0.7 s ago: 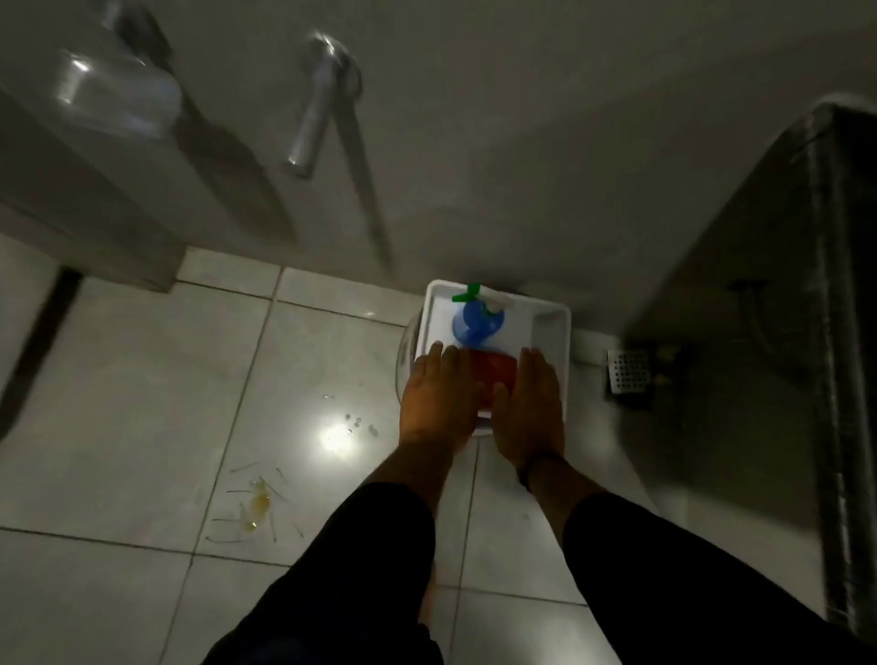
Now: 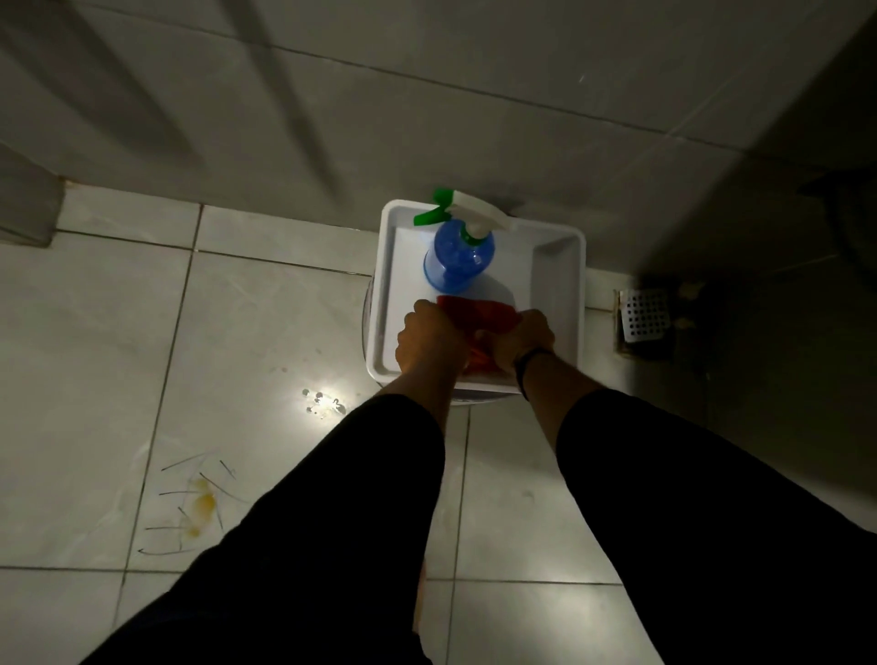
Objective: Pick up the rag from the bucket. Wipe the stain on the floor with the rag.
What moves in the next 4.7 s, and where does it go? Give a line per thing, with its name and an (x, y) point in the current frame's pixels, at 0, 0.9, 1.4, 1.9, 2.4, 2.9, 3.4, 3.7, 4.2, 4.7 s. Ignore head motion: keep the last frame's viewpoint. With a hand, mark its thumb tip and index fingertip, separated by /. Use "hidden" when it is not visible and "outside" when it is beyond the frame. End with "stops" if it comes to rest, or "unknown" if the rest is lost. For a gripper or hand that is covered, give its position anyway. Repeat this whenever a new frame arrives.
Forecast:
red folded rag: (477, 330) (202, 534) (185, 488) (133, 480) (198, 507) (152, 500) (166, 445) (213, 522) (258, 567) (310, 537)
left hand: (459, 321)/(433, 316) (173, 534)/(145, 512) (153, 596)/(104, 608) (172, 588)/(124, 597) stops
right hand: (472, 329)/(507, 322) (172, 541)/(155, 514) (160, 494)/(152, 467) (121, 514)/(102, 474) (185, 537)/(161, 500) (158, 527)/(119, 503) (173, 474)/(154, 437) (212, 553)/(177, 528) (265, 585)/(222, 568) (316, 564)/(282, 539)

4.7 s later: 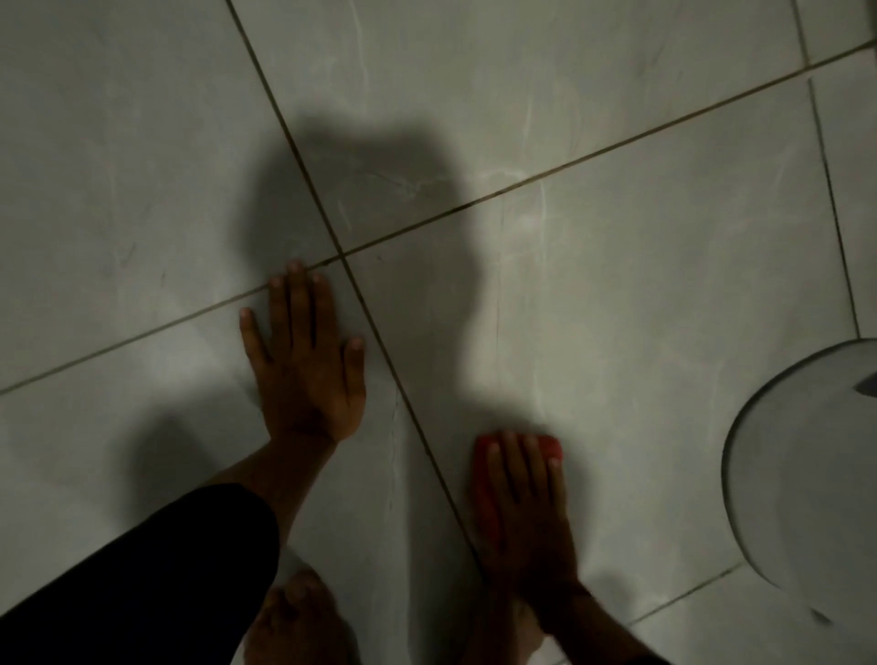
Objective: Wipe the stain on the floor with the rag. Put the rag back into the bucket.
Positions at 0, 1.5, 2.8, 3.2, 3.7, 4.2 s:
red folded rag: (515, 483) (415, 337) (474, 349) outside outside outside
left hand: (350, 334)/(305, 277) (347, 336)/(306, 279) (366, 340)/(320, 281) outside outside outside
right hand: (474, 504)/(487, 442) (405, 358)/(399, 296) (459, 355)/(451, 314) outside outside outside

